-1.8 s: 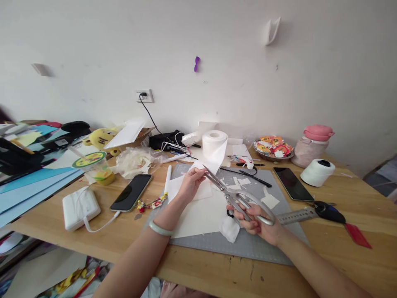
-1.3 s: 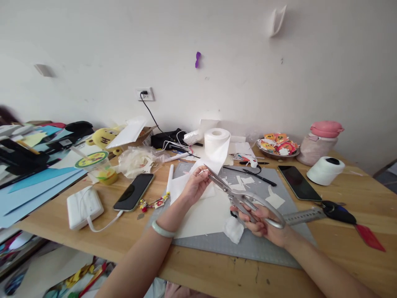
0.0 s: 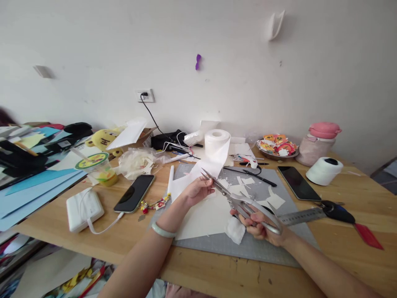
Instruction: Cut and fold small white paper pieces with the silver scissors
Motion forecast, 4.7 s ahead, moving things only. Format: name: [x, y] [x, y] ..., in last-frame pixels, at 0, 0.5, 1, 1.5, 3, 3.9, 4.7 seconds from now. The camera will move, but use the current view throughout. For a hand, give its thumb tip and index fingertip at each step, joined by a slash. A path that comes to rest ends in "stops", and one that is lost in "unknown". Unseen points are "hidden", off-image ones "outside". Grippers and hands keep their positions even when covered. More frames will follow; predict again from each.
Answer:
small white paper piece: [206, 178] [206, 178] [206, 178] [206, 179] [202, 172] [203, 173] [195, 172]
left hand: [213, 182]/[213, 181] [214, 181]/[213, 180] [214, 181]/[213, 181] [214, 183]/[214, 180] [202, 168]/[196, 170] [202, 169]/[199, 169] [195, 168]/[194, 174]
right hand: [250, 217]/[235, 215] [250, 217]/[236, 215] [252, 216]/[238, 216] [241, 226]/[238, 220] [243, 206]/[239, 221] [253, 200]/[240, 219] [250, 195]/[237, 217]

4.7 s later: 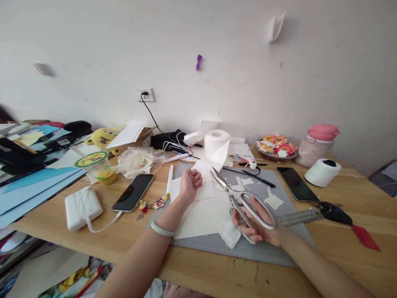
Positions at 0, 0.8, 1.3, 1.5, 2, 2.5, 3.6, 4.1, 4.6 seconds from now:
small white paper piece: [194, 172] [200, 169] [201, 171] [201, 172] [204, 172] [204, 173] [207, 174] stops
left hand: [195, 167]/[194, 174] [202, 167]/[203, 168] [200, 165]/[201, 168] [200, 166]/[201, 167] [203, 167]/[201, 171] [206, 170]/[204, 173] [212, 178]/[209, 179] stops
right hand: [249, 195]/[236, 217] [249, 202]/[237, 211] [245, 211]/[232, 218] [245, 211]/[232, 217] [245, 210]/[232, 217] [247, 209]/[233, 217] [249, 215]/[235, 216] [248, 220]/[234, 217] [247, 224]/[236, 218]

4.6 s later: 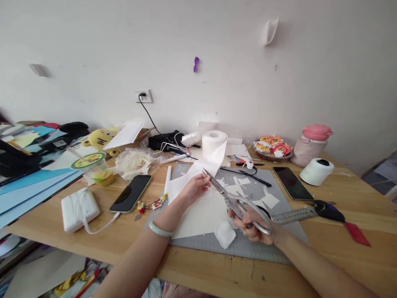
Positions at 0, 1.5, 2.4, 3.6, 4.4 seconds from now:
small white paper piece: [205, 175] [204, 173] [199, 171] stops
left hand: [211, 178]/[209, 179] [210, 177]/[206, 178] [195, 168]/[195, 169] [196, 167]/[195, 169] [197, 169]/[196, 165]
right hand: [242, 222]/[232, 217] [246, 203]/[233, 218] [247, 202]/[233, 217] [243, 204]/[233, 216] [243, 203]/[233, 216]

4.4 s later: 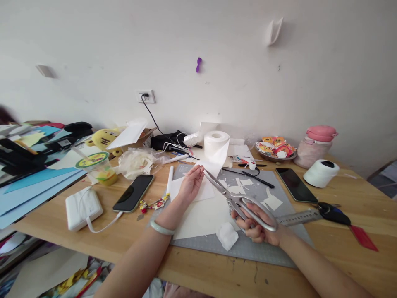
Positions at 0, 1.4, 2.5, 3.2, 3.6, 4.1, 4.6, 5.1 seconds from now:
left hand: [200, 169]/[198, 166] [198, 169]/[196, 166] [196, 171]/[196, 167] [195, 166]/[195, 168] [197, 167]/[196, 166] [198, 167]/[200, 166] [200, 168]/[202, 167] [205, 171]/[206, 170]

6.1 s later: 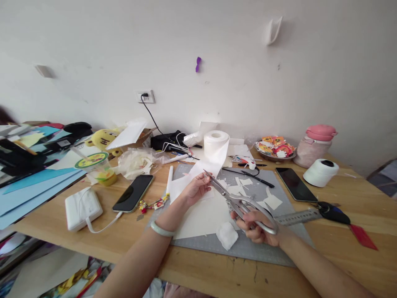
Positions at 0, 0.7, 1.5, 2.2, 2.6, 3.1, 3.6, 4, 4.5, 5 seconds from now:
silver scissors: [235, 203] [234, 204] [236, 203] [236, 203] [238, 202] [249, 195] [243, 197] [240, 199] [238, 201] [235, 203]
small white paper piece: [206, 175] [206, 175] [206, 172] [202, 167] [198, 169] [193, 170] [197, 170] [195, 169] [202, 169] [203, 173]
left hand: [211, 178]/[210, 175] [211, 177]/[212, 177] [209, 173]/[211, 177] [197, 169]/[198, 165] [196, 167]/[197, 168] [193, 166]/[193, 178] [198, 167]/[197, 172] [194, 165]/[195, 167] [200, 168]/[197, 170] [200, 167]/[199, 170]
right hand: [243, 218]/[235, 219] [241, 223]/[234, 219] [247, 205]/[235, 218] [248, 209]/[236, 220] [249, 212]/[237, 218] [255, 196]/[241, 210] [253, 208]/[230, 210] [254, 215]/[232, 215] [251, 214]/[231, 217] [251, 223]/[229, 221]

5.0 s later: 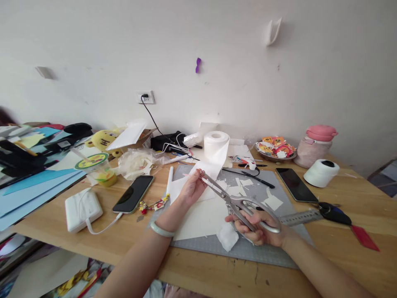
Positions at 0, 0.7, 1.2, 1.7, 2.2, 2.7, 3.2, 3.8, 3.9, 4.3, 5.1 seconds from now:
left hand: [200, 167]/[199, 171] [210, 177]/[207, 179] [211, 178]/[210, 181] [211, 177]/[211, 180] [211, 178]/[212, 180] [202, 169]/[202, 172] [194, 172]/[195, 169] [197, 174]/[198, 167] [197, 174]/[198, 167] [200, 172]/[201, 167] [200, 173]/[202, 170]
right hand: [251, 224]/[229, 222] [251, 223]/[230, 220] [247, 228]/[228, 220] [246, 231]/[227, 220] [243, 221]/[228, 220] [243, 208]/[228, 219] [242, 208]/[228, 220] [241, 201]/[229, 218] [241, 199]/[230, 218] [245, 196]/[228, 224] [251, 209]/[233, 213]

